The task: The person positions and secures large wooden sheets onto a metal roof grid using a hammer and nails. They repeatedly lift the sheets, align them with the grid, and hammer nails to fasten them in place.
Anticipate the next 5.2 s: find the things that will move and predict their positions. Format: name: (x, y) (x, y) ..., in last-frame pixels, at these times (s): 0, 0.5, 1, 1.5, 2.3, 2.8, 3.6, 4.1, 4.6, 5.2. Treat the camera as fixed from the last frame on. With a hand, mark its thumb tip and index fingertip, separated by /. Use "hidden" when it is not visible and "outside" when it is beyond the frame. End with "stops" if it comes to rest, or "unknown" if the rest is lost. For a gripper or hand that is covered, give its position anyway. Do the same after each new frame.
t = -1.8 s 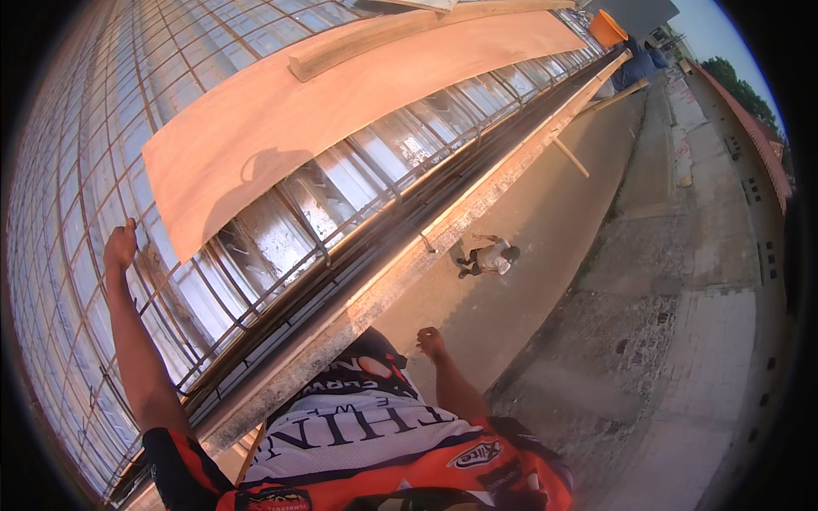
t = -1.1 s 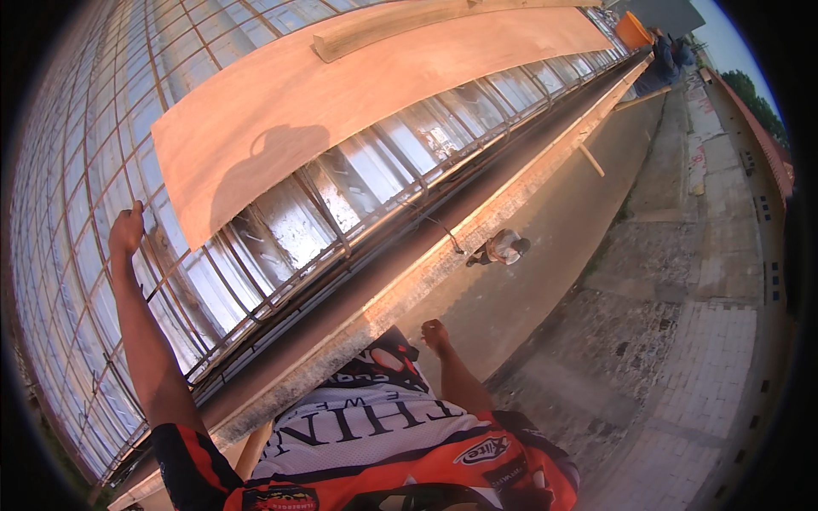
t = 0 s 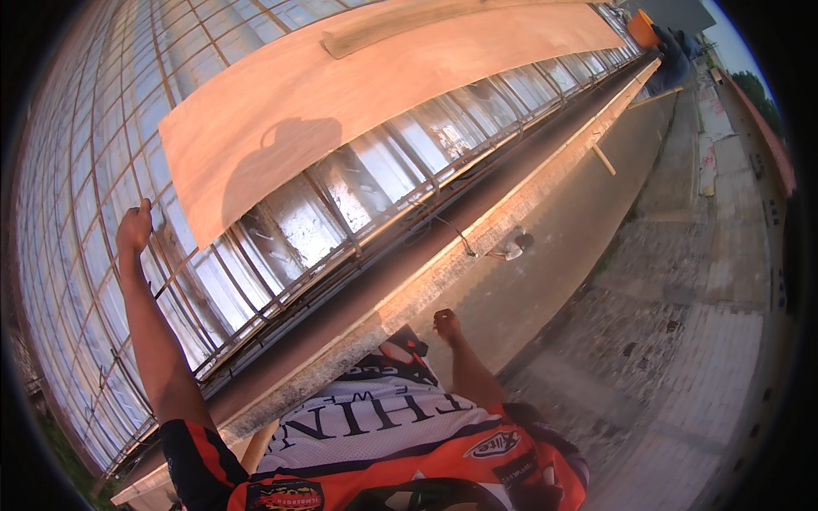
left hand: (145, 197)/(143, 221) (144, 200)/(141, 222) (143, 202)/(141, 225) (137, 201)/(138, 228) (128, 186)/(133, 200) (135, 190)/(137, 204) (128, 194)/(128, 203) (132, 178)/(135, 194) (133, 195)/(136, 217) (148, 182)/(148, 203)
right hand: (435, 314)/(435, 314) (430, 320)/(430, 320) (429, 311)/(430, 312) (426, 316)/(427, 317) (414, 316)/(417, 317) (483, 277)/(479, 268) (616, 449)/(615, 450) (409, 312)/(408, 302) (423, 330)/(423, 330) (423, 316)/(426, 315)

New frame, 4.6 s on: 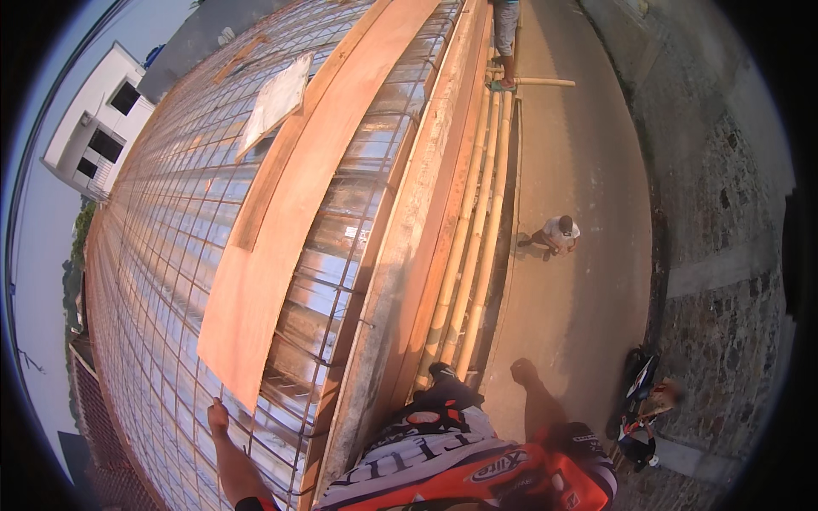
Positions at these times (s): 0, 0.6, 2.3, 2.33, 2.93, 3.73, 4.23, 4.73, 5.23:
left hand: (214, 396)/(225, 409) (221, 384)/(230, 397) (215, 392)/(226, 404) (214, 392)/(226, 404) (210, 390)/(218, 395) (208, 382)/(214, 386) (207, 386)/(216, 389) (208, 388)/(216, 392) (210, 390)/(219, 395)
right hand: (511, 367)/(513, 366) (503, 356)/(506, 352) (402, 364)/(400, 360) (402, 364)/(400, 360) (402, 365)/(403, 368) (403, 363)/(403, 365) stops

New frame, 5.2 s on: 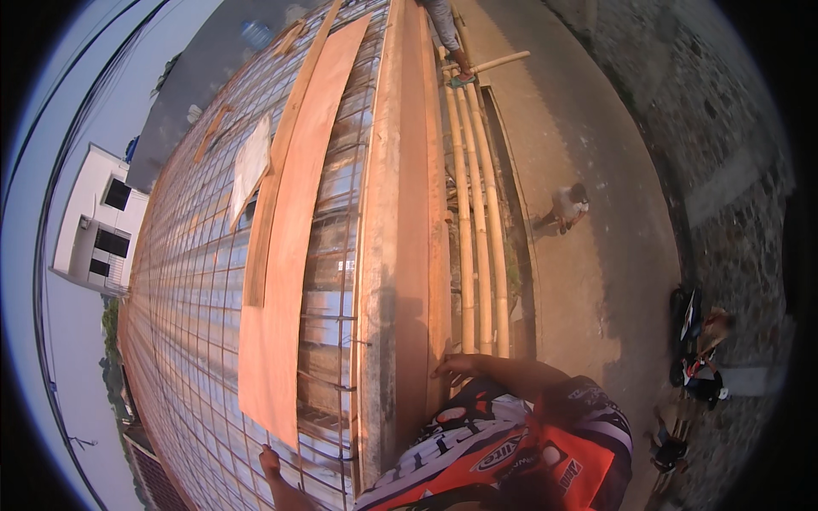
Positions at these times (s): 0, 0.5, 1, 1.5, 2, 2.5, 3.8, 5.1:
left hand: (262, 443)/(272, 446) (265, 443)/(275, 449) (274, 444)/(282, 455) (272, 448)/(282, 458) (275, 449)/(285, 459) (274, 447)/(284, 458) (268, 443)/(279, 454) (270, 444)/(280, 452)
right hand: (433, 375)/(436, 372) (437, 355)/(440, 360) (465, 303)/(462, 313) (330, 347)/(338, 321) (341, 368)/(342, 329) (339, 366)/(347, 333) (337, 362)/(346, 334) (459, 241)/(460, 236)

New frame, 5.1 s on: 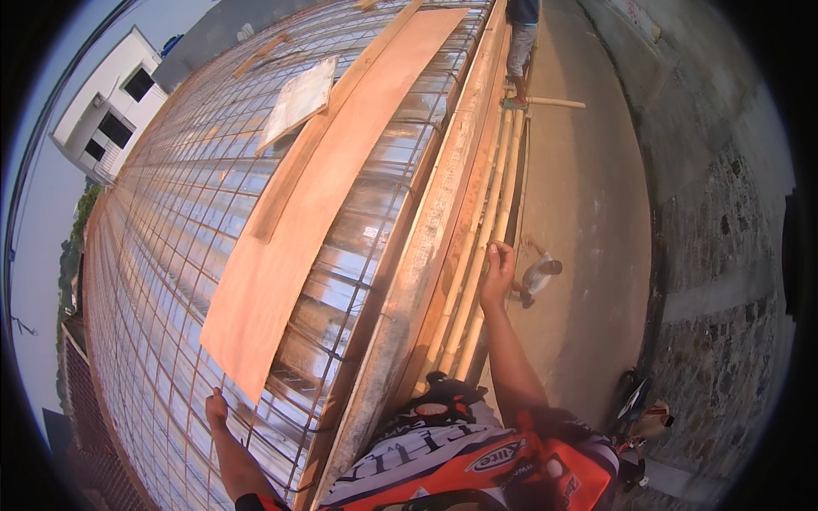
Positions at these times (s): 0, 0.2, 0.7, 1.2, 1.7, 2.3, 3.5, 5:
left hand: (216, 387)/(222, 398) (211, 389)/(216, 396) (201, 387)/(210, 392) (191, 396)/(201, 406) (187, 397)/(197, 408) (184, 397)/(193, 408) (207, 399)/(215, 411) (220, 390)/(227, 404)
right hand: (491, 250)/(490, 246) (481, 280)/(469, 289) (443, 321)/(427, 333) (426, 339)/(402, 346) (418, 339)/(400, 340) (410, 336)/(392, 338) (441, 339)/(421, 350) (449, 324)/(442, 317)

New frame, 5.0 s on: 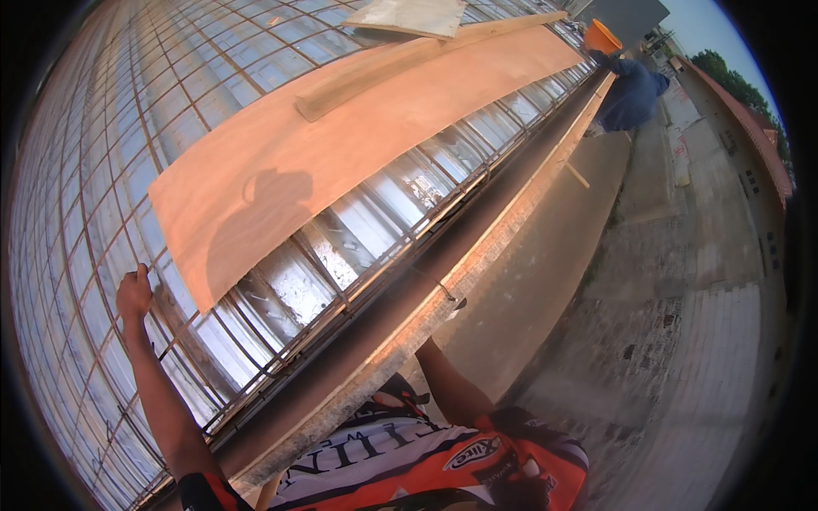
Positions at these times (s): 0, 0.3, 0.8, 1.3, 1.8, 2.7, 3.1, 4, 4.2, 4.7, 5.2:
left hand: (140, 265)/(138, 282) (139, 262)/(137, 279) (142, 257)/(138, 271) (148, 255)/(146, 265) (146, 248)/(143, 262) (142, 260)/(135, 273) (133, 258)/(130, 278) (124, 248)/(124, 274) (128, 251)/(128, 277) (140, 259)/(139, 283) (139, 261)/(138, 288)
right hand: (417, 304)/(410, 293) (524, 258)/(520, 247) (370, 257)/(381, 225) (377, 250)/(408, 235) (376, 245)/(409, 233) (377, 244)/(405, 236) (377, 244)/(395, 232) (370, 237)/(382, 227) (373, 238)/(390, 231) (380, 241)/(405, 238) (383, 233)/(394, 225)

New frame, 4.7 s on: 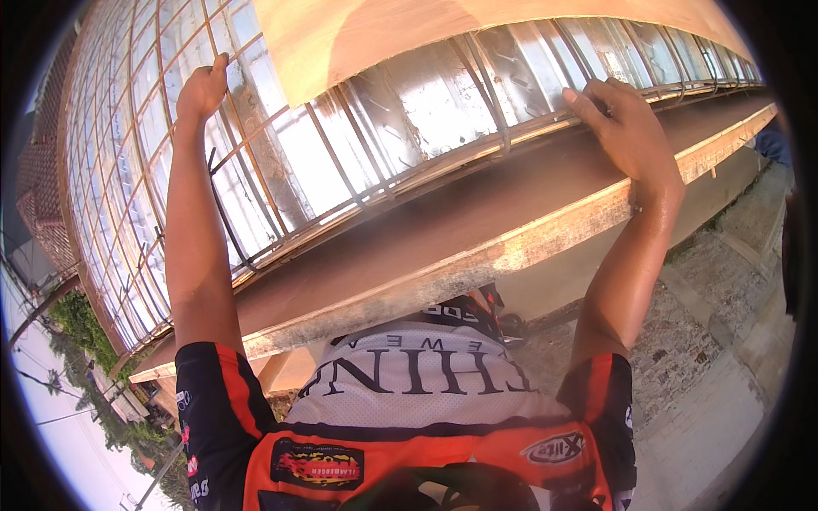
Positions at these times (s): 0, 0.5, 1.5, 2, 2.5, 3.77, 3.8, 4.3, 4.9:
right hand: (573, 93)/(593, 107) (588, 83)/(592, 84) (604, 224)/(598, 219) (531, 213)/(538, 187) (606, 242)/(593, 218) (487, 213)/(484, 188) (489, 214)/(486, 190) (478, 215)/(469, 210) (474, 202)/(471, 205)

